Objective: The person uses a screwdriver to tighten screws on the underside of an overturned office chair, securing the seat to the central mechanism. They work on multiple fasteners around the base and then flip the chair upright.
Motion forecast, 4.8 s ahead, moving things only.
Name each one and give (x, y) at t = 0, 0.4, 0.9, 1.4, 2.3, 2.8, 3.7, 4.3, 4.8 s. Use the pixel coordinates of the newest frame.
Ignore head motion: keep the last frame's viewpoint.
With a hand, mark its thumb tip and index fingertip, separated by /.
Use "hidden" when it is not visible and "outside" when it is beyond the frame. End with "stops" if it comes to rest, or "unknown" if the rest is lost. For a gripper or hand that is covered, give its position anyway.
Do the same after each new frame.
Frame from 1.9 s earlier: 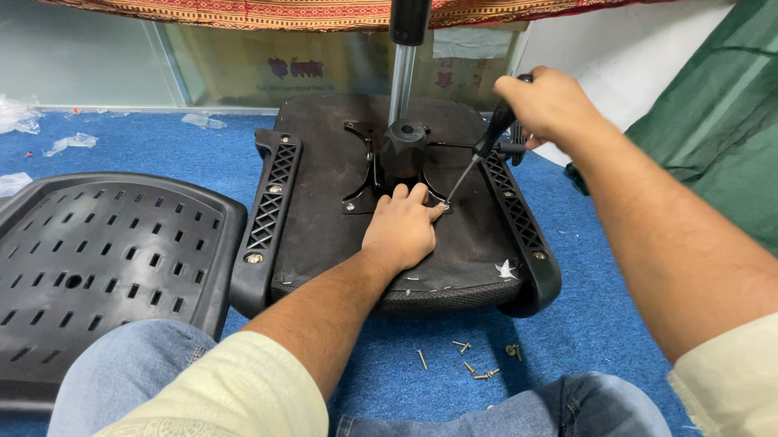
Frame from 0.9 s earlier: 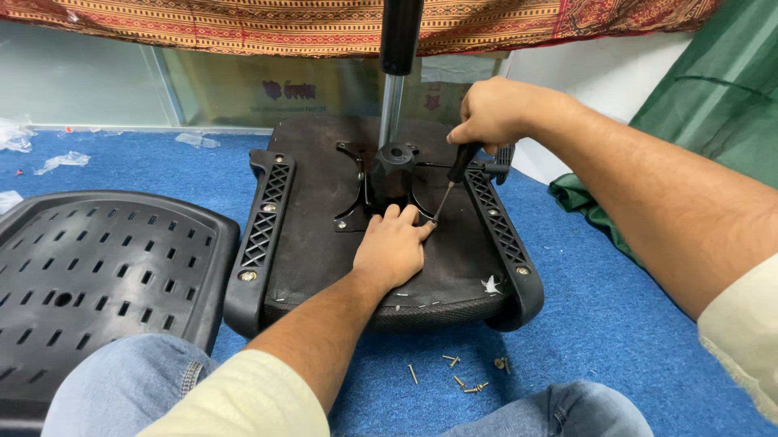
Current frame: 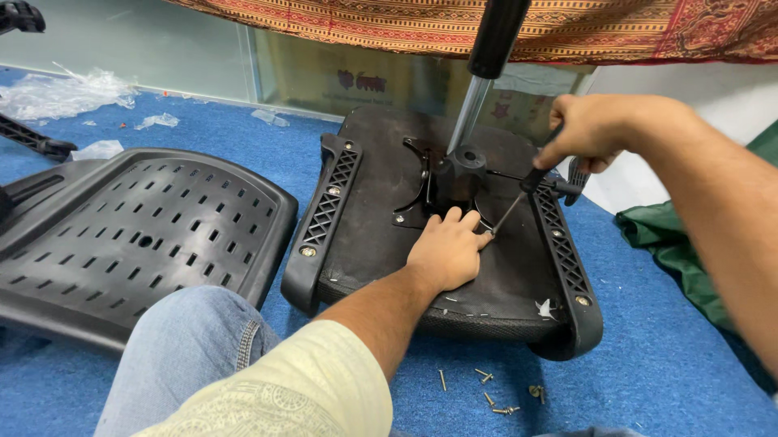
black-handled screwdriver: (534, 177) (536, 182) (541, 181) (543, 186) (549, 182) (544, 183) (542, 180) (539, 181) (536, 177)
right hand: (535, 167)/(558, 139) (546, 163)/(578, 160) (564, 181)/(561, 159) (543, 165)/(599, 174) (558, 160)/(600, 153) (550, 161)/(595, 162) (545, 148)/(595, 146) (541, 154)/(584, 160) (545, 153)/(578, 154)

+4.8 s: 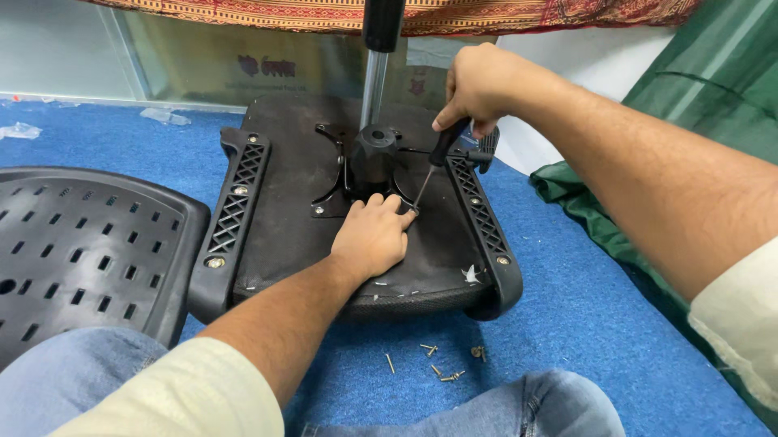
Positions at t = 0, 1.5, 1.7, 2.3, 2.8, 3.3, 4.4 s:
right hand: (444, 126)/(475, 123) (443, 113)/(486, 118) (444, 135)/(440, 83) (447, 133)/(472, 118) (423, 124)/(470, 123) (440, 131)/(461, 120) (445, 121)/(476, 108)

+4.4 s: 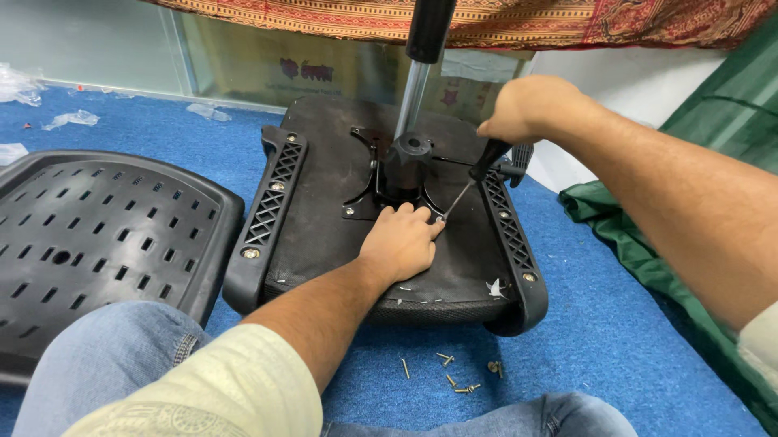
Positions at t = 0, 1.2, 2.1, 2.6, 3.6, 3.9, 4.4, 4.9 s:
right hand: (482, 132)/(513, 122) (475, 127)/(514, 137) (483, 151)/(487, 113) (478, 127)/(524, 145) (476, 152)/(482, 125) (472, 135)/(508, 134) (478, 154)/(486, 137) (466, 152)/(486, 119)

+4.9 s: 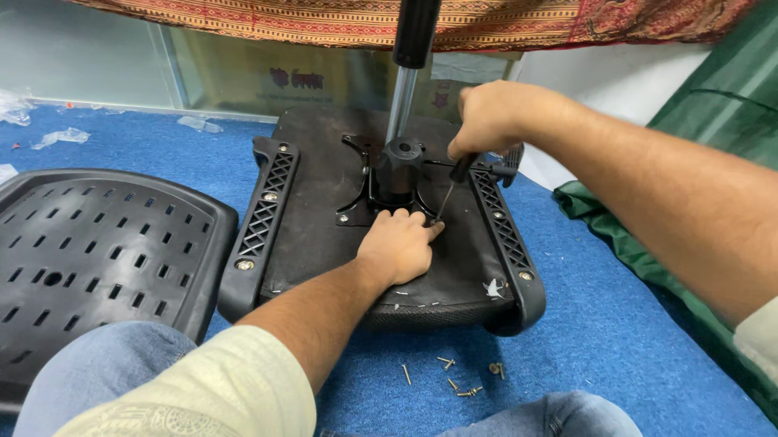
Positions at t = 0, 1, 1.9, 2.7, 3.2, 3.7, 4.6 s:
black-handled screwdriver: (461, 168) (468, 164) (474, 145) (465, 148) (461, 152) (463, 150) (482, 162)
left hand: (427, 247)/(440, 224) (423, 246)/(435, 227) (494, 156)/(479, 170) (486, 160)/(478, 170) (485, 169)/(471, 177) (477, 168)/(474, 182) (429, 245)/(435, 229)
right hand: (458, 153)/(478, 119) (486, 157)/(488, 134) (464, 112)/(468, 114) (477, 85)/(470, 106) (496, 87)/(483, 105) (483, 89)/(461, 88) (483, 108)/(496, 96)

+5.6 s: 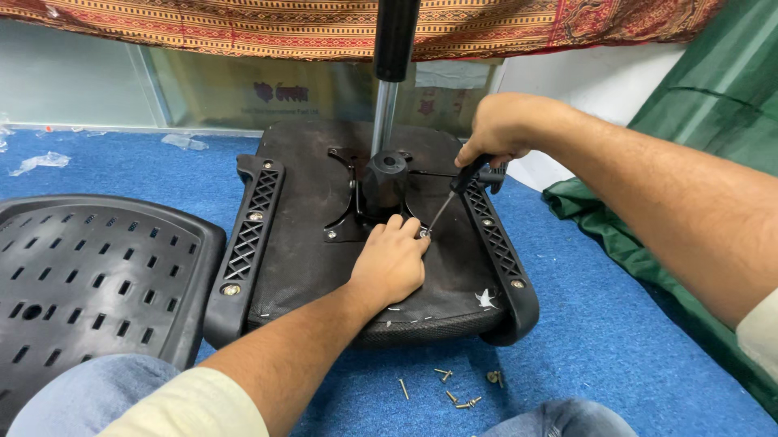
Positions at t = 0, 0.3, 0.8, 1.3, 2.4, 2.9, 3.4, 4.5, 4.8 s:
right hand: (463, 168)/(502, 163) (478, 172)/(475, 144) (455, 164)/(508, 160) (452, 138)/(488, 148) (473, 171)/(469, 146) (450, 152)/(495, 148) (468, 159)/(482, 148) (462, 150)/(498, 140) (468, 168)/(463, 141)

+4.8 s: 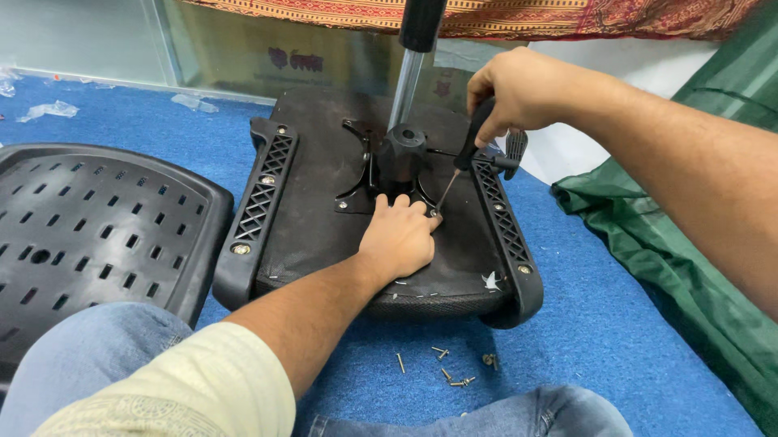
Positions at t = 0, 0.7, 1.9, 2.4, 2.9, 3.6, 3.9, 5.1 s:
black-handled screwdriver: (466, 155) (480, 153) (489, 157) (495, 168) (480, 187) (468, 190) (394, 153) (357, 142)
left hand: (425, 237)/(433, 224) (422, 234)/(428, 222) (422, 237)/(431, 211) (424, 235)/(424, 219) (326, 220)/(328, 204) (330, 224)/(336, 200) (328, 223)/(334, 209) (330, 228)/(331, 214)
right hand: (484, 145)/(480, 117) (507, 157)/(502, 127) (493, 136)/(536, 142) (505, 147)/(539, 163) (496, 167)/(519, 182) (478, 174)/(494, 170) (404, 123)/(429, 129) (348, 119)/(377, 112)

